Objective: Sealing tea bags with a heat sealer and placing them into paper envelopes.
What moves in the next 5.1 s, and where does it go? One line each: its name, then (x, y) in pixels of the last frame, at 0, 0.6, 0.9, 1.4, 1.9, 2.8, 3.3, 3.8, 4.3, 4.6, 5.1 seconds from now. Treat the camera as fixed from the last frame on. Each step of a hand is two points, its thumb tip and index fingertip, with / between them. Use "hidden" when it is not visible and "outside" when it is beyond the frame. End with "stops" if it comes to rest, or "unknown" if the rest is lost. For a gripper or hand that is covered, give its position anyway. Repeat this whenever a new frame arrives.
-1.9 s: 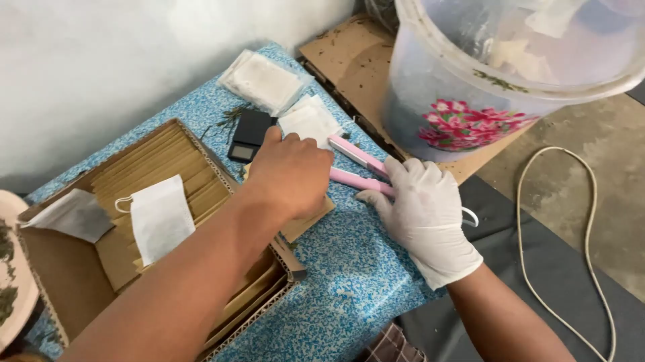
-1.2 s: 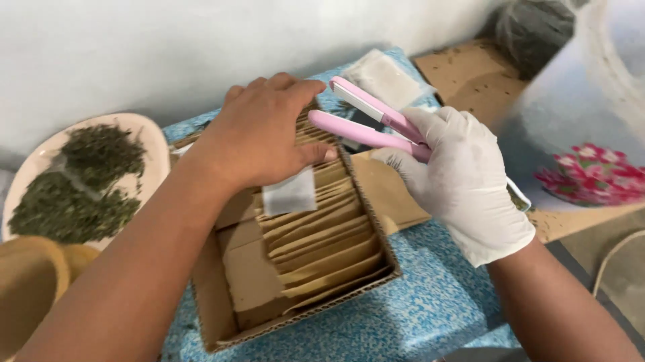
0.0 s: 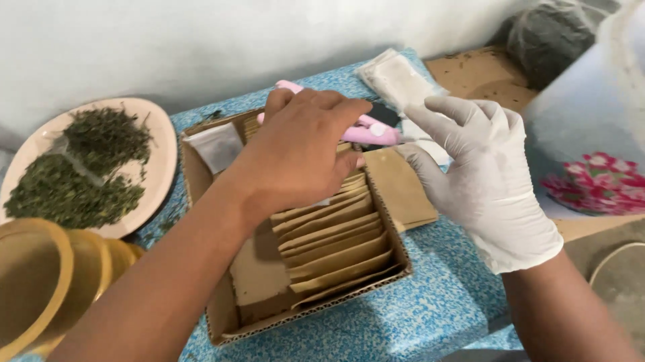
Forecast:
pink heat sealer: (348, 127) (328, 114) stops
brown paper envelope: (397, 187) (401, 161) (418, 186) (430, 191) (417, 188) (257, 149) (243, 170) (248, 168) (245, 176) (242, 174) (240, 175)
left hand: (361, 159)/(367, 115) (416, 209)/(405, 212) (411, 209)/(401, 208) (424, 201)/(419, 182) (395, 196)/(390, 176) (284, 190)/(209, 115) (281, 191)/(220, 131) (283, 194)/(228, 133) (277, 194)/(236, 146) (274, 189)/(228, 140) (276, 187)/(236, 154)
right hand: (405, 151)/(412, 111) (418, 210)/(421, 191) (413, 211)/(419, 170) (445, 201)/(446, 198) (443, 204)/(426, 150) (272, 144)/(260, 79) (243, 159)/(250, 155) (259, 166)/(231, 121) (250, 173)/(234, 116) (261, 168)/(243, 105) (257, 164)/(239, 122)

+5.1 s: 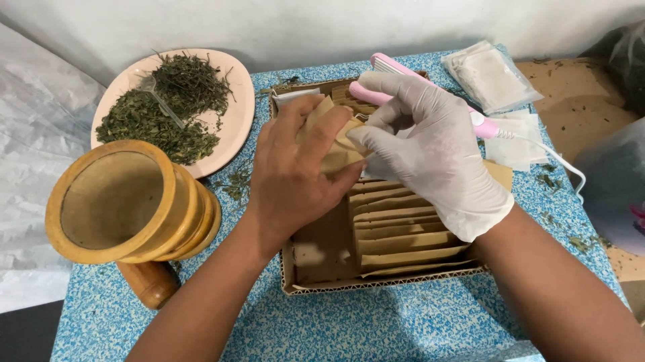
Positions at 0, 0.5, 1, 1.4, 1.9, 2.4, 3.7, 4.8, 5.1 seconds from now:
brown paper envelope: (335, 139) (336, 141) (336, 140) (338, 133) (346, 126) (348, 134) (340, 131) stops
left hand: (365, 158)/(344, 116) (367, 161)/(339, 113) (361, 160)/(344, 111) (367, 156)/(330, 90) (368, 163)/(319, 82) (370, 176)/(338, 93) (369, 162)/(327, 91) (341, 167)/(321, 85) (341, 165)/(319, 83)
right hand: (359, 130)/(353, 85) (358, 135)/(353, 66) (349, 138)/(346, 67) (358, 137)/(359, 67) (346, 150)/(349, 69) (348, 148)/(372, 39) (357, 152)/(368, 53) (373, 142)/(373, 35) (374, 121)/(363, 52)

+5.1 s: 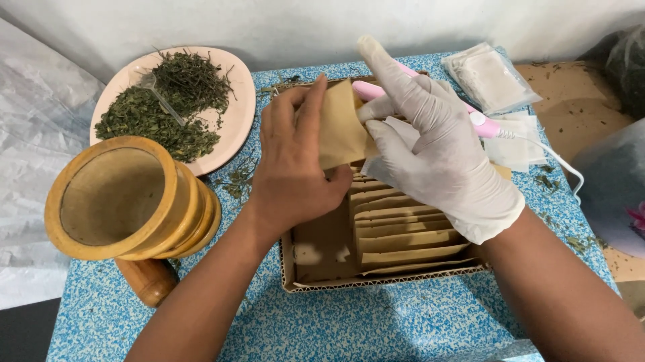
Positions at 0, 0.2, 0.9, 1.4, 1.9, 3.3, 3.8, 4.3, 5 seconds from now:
left hand: (342, 162)/(323, 79) (346, 158)/(310, 78) (363, 158)/(316, 78) (373, 166)/(330, 80) (369, 164)/(326, 79) (364, 163)/(322, 85) (357, 161)/(319, 81) (362, 161)/(321, 82) (366, 164)/(325, 85)
right hand: (377, 118)/(369, 48) (360, 138)/(369, 49) (368, 129)/(375, 48) (364, 123)/(362, 48) (360, 129)/(365, 52) (352, 148)/(359, 63) (354, 144)/(351, 61) (362, 136)/(359, 62) (355, 139)/(354, 66)

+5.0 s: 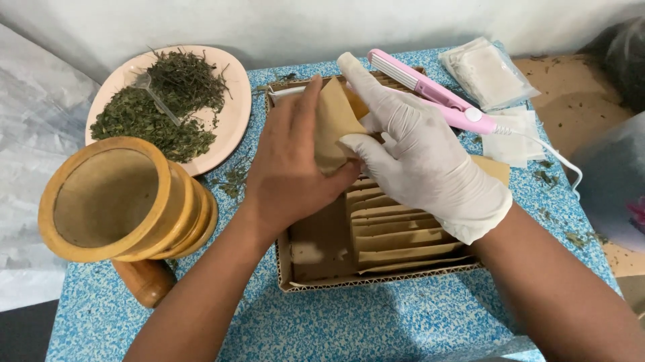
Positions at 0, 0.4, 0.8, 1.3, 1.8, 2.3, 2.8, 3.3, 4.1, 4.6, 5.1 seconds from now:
filled white tea bag: (386, 146) (386, 146) (386, 146) (386, 146) (393, 160) (379, 167) (388, 155) (385, 112) (383, 59) (373, 66) (368, 67)
right hand: (350, 136)/(348, 62) (350, 138)/(337, 57) (351, 137)/(351, 58) (375, 102)/(384, 25) (392, 145)/(396, 155) (368, 180)/(374, 191) (385, 166)/(386, 137) (394, 117)/(376, 64) (385, 81)/(377, 62) (376, 89)/(366, 73) (372, 91)/(360, 80)

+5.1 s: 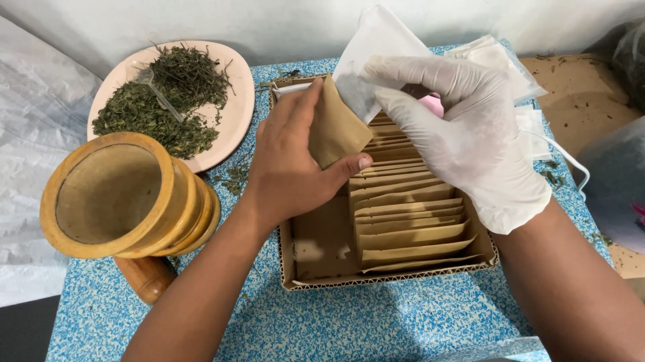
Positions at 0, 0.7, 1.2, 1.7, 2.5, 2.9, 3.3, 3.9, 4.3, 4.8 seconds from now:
filled white tea bag: (377, 62) (364, 68) (360, 70) (357, 75) (343, 93) (343, 95) hidden hidden hidden hidden
left hand: (369, 159)/(321, 79) (370, 154)/(317, 78) (370, 152)/(319, 80) (369, 154)/(320, 80) (371, 158)/(318, 79) (372, 160)/(323, 84) (372, 166)/(332, 84) (370, 161)/(328, 82) (361, 171)/(341, 87) (366, 163)/(330, 84)
right hand: (380, 88)/(368, 76) (376, 96)/(364, 78) (369, 112)/(358, 86) (366, 113)/(356, 90) (378, 109)/(359, 62) (369, 124)/(352, 61) (356, 140)/(356, 54) (356, 134)/(363, 48) (375, 108)/(376, 36) (374, 104)/(368, 52)

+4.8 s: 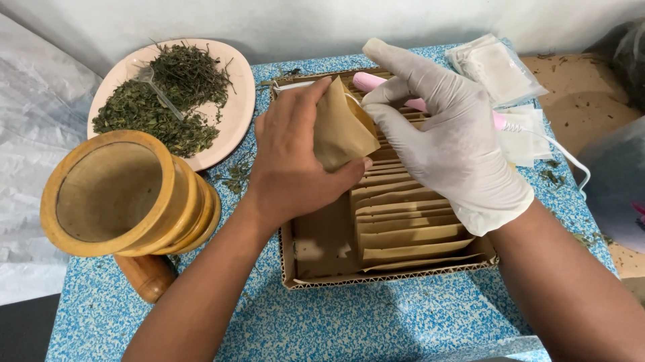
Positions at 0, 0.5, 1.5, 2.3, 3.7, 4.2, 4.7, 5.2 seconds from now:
brown paper envelope: (341, 127) (341, 126) (335, 123) (336, 124) (342, 117) (346, 114) stops
right hand: (375, 103)/(369, 51) (376, 106)/(372, 50) (353, 137)/(354, 54) (362, 142)/(352, 58) (374, 112)/(374, 35) (372, 108)/(386, 35) (366, 127)/(365, 50) (365, 125)/(370, 44)

